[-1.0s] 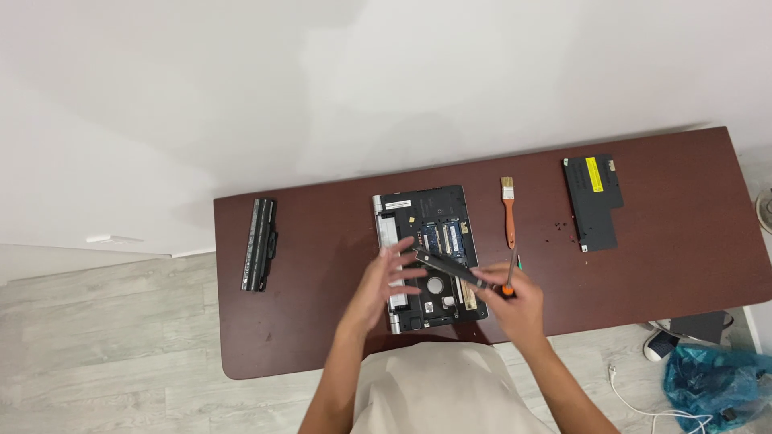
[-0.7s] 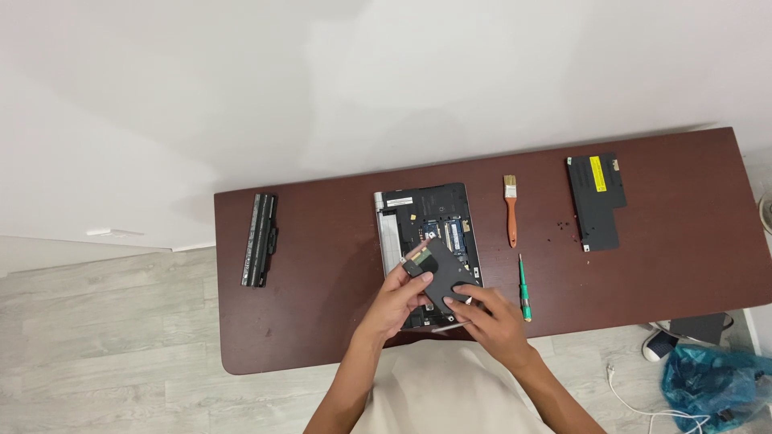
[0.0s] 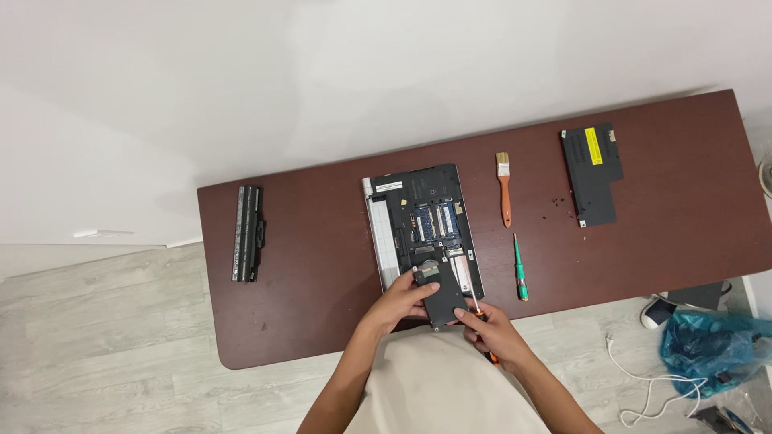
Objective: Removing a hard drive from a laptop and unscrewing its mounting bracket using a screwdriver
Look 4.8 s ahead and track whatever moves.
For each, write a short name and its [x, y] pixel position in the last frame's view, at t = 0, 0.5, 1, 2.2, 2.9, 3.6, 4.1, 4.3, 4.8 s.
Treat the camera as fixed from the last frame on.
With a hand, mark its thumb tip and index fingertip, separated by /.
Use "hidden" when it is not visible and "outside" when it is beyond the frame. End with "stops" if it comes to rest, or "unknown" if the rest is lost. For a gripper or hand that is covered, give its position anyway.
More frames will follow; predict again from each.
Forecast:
black hard drive: [440, 292] [438, 287] [434, 279] stops
orange and black screwdriver: [481, 321] [476, 319] [472, 316] [471, 314] [471, 311] [475, 312] [470, 301] [466, 302] [462, 303]
left hand: [437, 285]/[440, 272] [428, 292]/[426, 308] [425, 288]/[422, 305] [423, 289]/[418, 312] [421, 286]/[418, 303] [429, 310]/[415, 305] stops
right hand: [456, 310]/[449, 307] [451, 304]/[456, 299] [445, 297]/[446, 297] [445, 298]/[445, 294] [444, 293]/[447, 294] [449, 297]/[449, 301] [453, 307]/[459, 305] [451, 308]/[454, 280] [454, 305]/[444, 284]

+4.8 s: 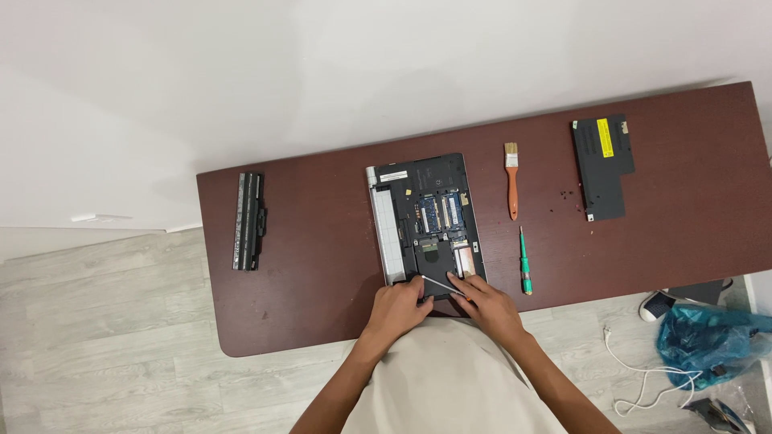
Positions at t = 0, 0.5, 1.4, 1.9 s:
orange and black screwdriver: [466, 297] [465, 296] [475, 262] [476, 263]
left hand: [433, 299]/[418, 300] [430, 299]/[417, 298] [428, 291]/[400, 241] [428, 287]/[401, 240]
right hand: [457, 298]/[448, 277] [455, 296]/[446, 276] [443, 291]/[476, 240] [441, 288]/[475, 241]

